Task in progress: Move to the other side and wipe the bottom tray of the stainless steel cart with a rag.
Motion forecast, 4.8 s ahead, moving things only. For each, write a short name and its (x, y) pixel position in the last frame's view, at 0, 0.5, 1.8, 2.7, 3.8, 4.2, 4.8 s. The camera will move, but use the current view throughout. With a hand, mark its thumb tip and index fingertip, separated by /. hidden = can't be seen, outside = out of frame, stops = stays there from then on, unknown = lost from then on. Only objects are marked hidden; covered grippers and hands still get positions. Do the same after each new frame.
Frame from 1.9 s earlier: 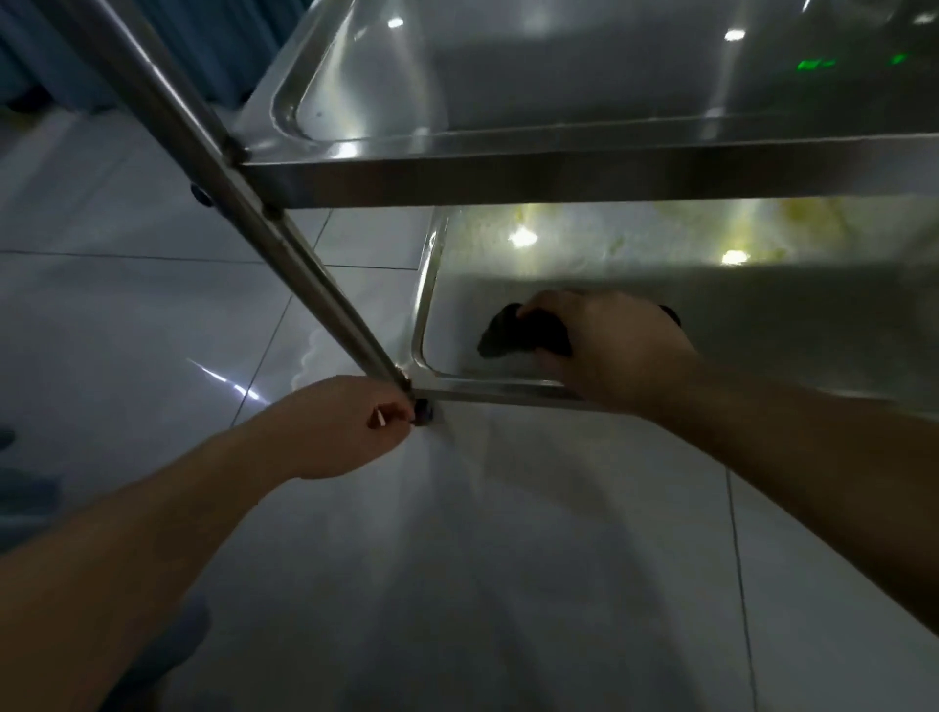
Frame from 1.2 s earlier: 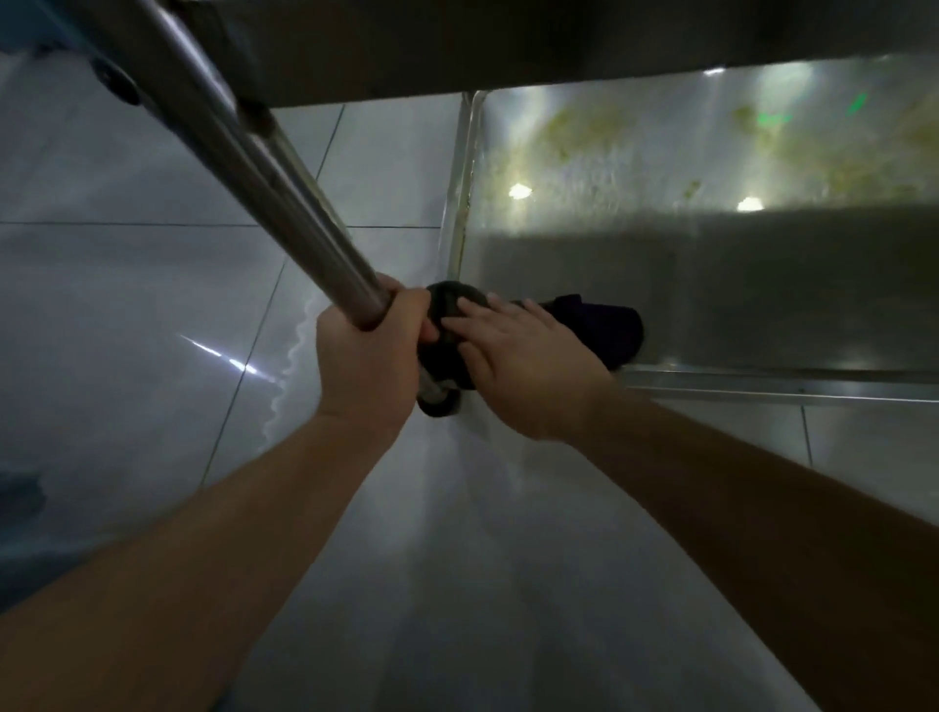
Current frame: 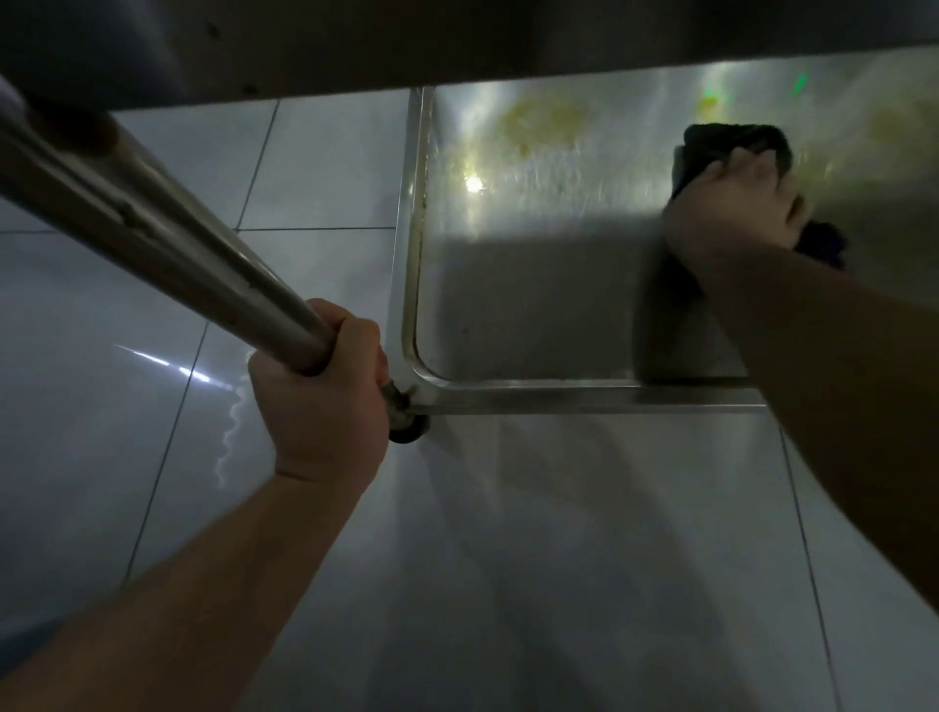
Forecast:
dark cleaning rag: (748, 191) (462, 299) (725, 345) outside outside outside outside
left hand: (372, 326)/(369, 350) (372, 327)/(363, 348) (458, 472)/(447, 478) (862, 331)/(842, 302) (840, 331)/(751, 281) (811, 331)/(748, 278) (840, 334)/(752, 280)
right hand: (713, 172)/(730, 162) (419, 324)/(387, 294) (694, 373)/(632, 331) outside outside outside outside

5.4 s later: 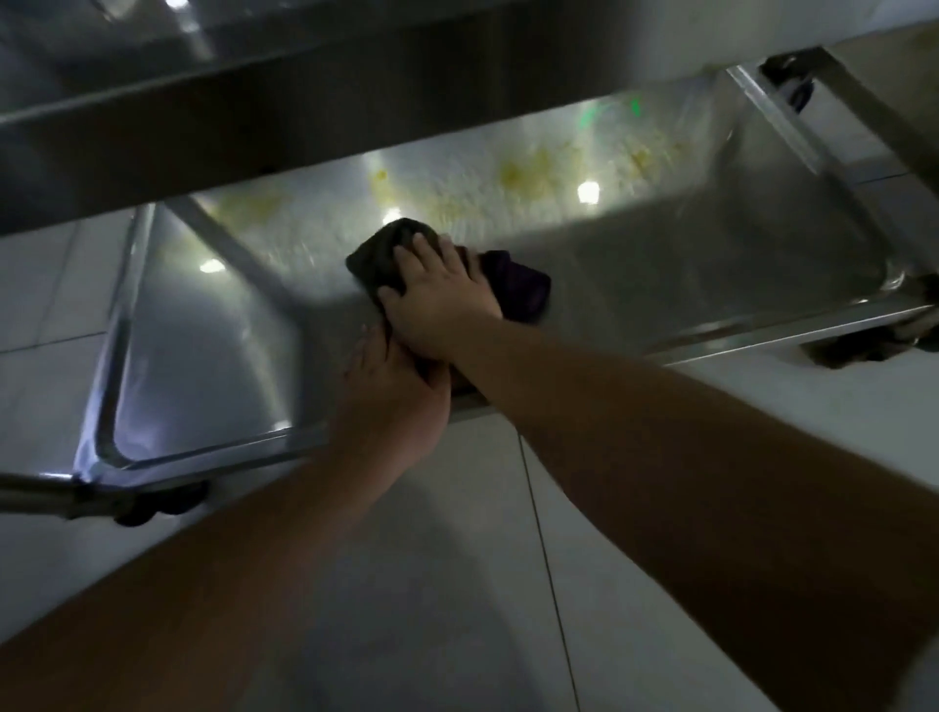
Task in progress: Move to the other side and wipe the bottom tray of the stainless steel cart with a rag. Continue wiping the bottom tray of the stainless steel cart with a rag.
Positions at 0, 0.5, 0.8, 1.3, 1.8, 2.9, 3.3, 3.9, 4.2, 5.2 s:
dark cleaning rag: (445, 273) (670, 218) (392, 269) (549, 253) (539, 318) (551, 354) (413, 415) outside hidden hidden
left hand: (438, 346)/(401, 306) (185, 429)/(180, 439) (199, 416)/(172, 384) (194, 419)/(170, 385) (188, 418)/(173, 400) (393, 471)/(380, 375) (316, 504)/(272, 402) outside unknown
right hand: (387, 287)/(403, 247) (634, 215)/(682, 205) (327, 272)/(371, 236) (493, 260)/(528, 223) (470, 322)/(505, 277) (475, 396)/(502, 330) (388, 451)/(373, 407) outside unknown

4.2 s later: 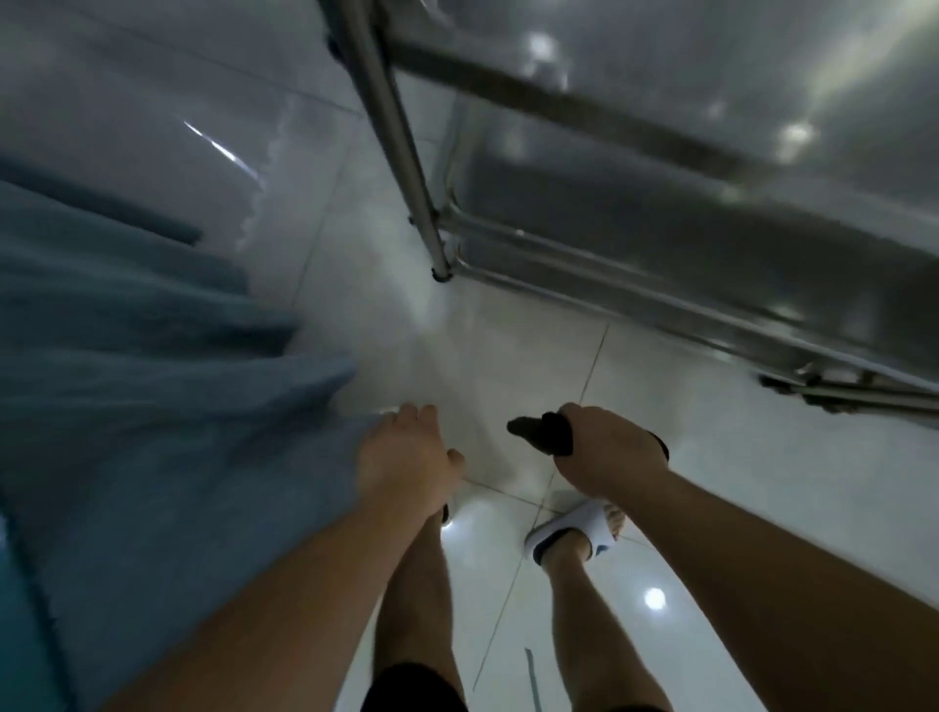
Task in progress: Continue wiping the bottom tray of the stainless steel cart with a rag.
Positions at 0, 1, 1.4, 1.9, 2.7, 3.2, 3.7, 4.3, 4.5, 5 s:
dark cleaning rag: (560, 435) hidden hidden hidden outside hidden hidden outside outside outside

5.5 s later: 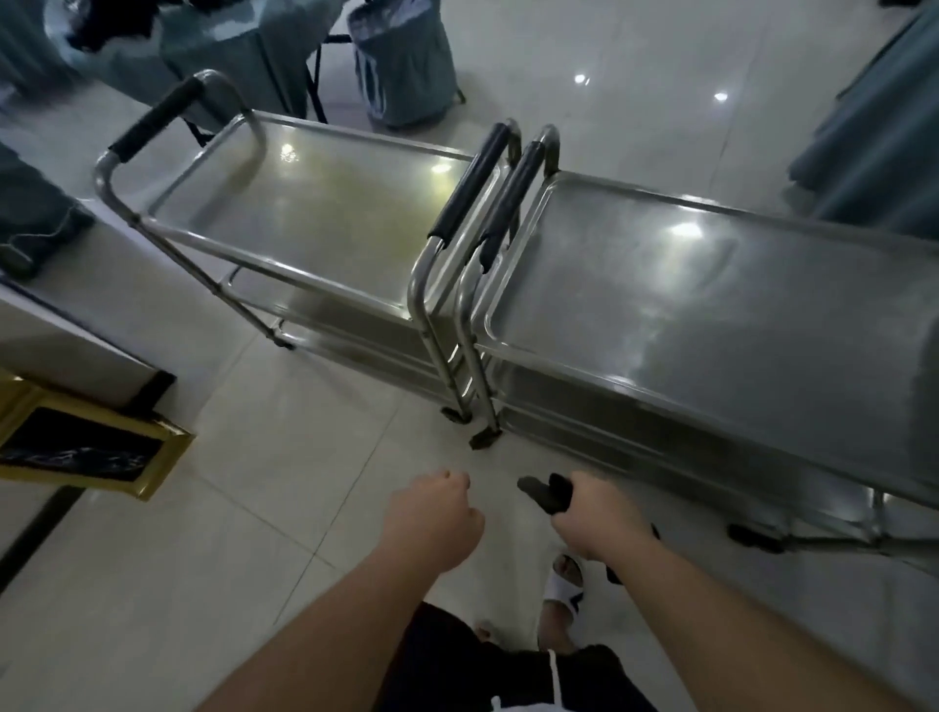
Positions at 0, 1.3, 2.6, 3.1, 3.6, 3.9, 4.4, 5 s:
dark cleaning rag: (560, 498) (564, 478) (517, 404) (527, 424) (576, 436) (521, 413) (640, 421) (579, 411)
left hand: (473, 503)/(462, 487) (493, 472)/(492, 461) (499, 418)/(494, 410) (501, 411)/(500, 416) stops
right hand: (562, 507)/(566, 499) (559, 485)/(564, 470) (512, 409)/(518, 397) (508, 422)/(510, 408) (554, 431)/(565, 419) (504, 414)/(502, 399) (622, 409)/(639, 407) (562, 414)/(569, 395)

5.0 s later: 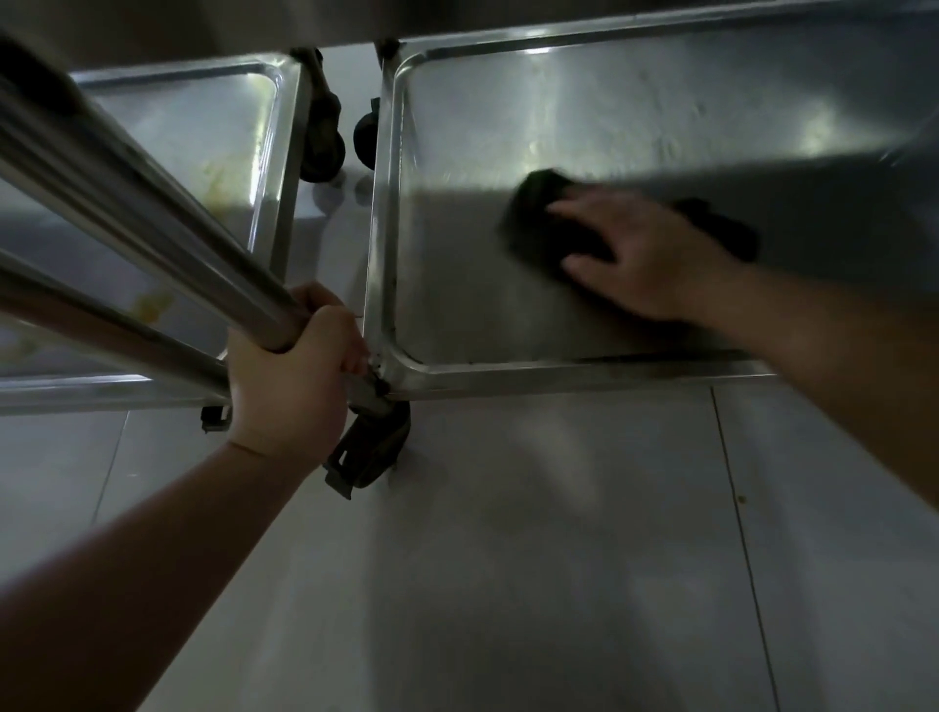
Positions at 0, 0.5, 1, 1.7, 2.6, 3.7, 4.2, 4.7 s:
dark cleaning rag: (616, 232) (483, 156) (448, 325) (709, 326) outside outside (832, 146) outside
left hand: (344, 316)/(344, 342) (345, 323)/(342, 346) (346, 315)/(350, 345) (588, 417)/(578, 409) (767, 294)/(738, 252) (777, 296)/(723, 245) (789, 299)/(730, 242) (785, 305)/(734, 246)
right hand: (568, 261)/(561, 205) (428, 175)/(447, 134) (380, 373)/(352, 325) (664, 373)/(625, 316) (905, 337)/(860, 282) outside (772, 156)/(770, 120) outside

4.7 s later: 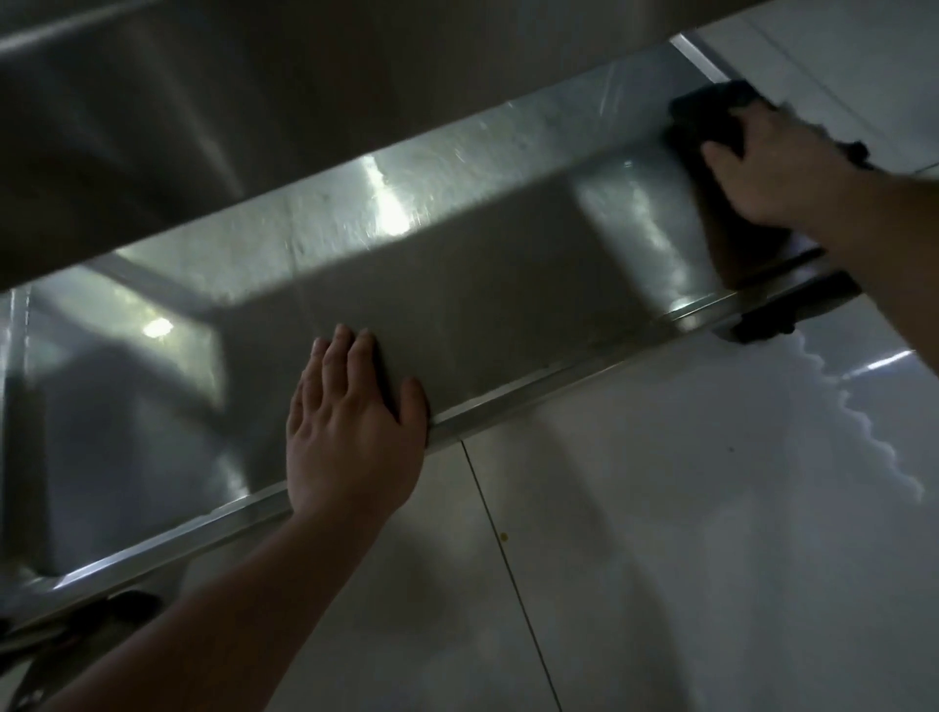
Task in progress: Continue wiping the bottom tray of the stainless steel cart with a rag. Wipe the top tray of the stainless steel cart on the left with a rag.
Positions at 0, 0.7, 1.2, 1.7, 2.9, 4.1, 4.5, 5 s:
dark cleaning rag: (751, 142) (624, 321) (563, 185) (693, 245) (468, 206) (328, 532) outside hidden
left hand: (407, 375)/(359, 328) (404, 380)/(359, 335) (414, 376)/(361, 330) (409, 375)/(365, 327) (107, 514)/(68, 470) (122, 577)/(117, 510) outside unknown
right hand: (705, 141)/(741, 120) (569, 351)/(561, 303) (500, 189)/(524, 160) (661, 256)/(678, 215) (413, 216)/(449, 180) (343, 576)/(281, 548) outside unknown

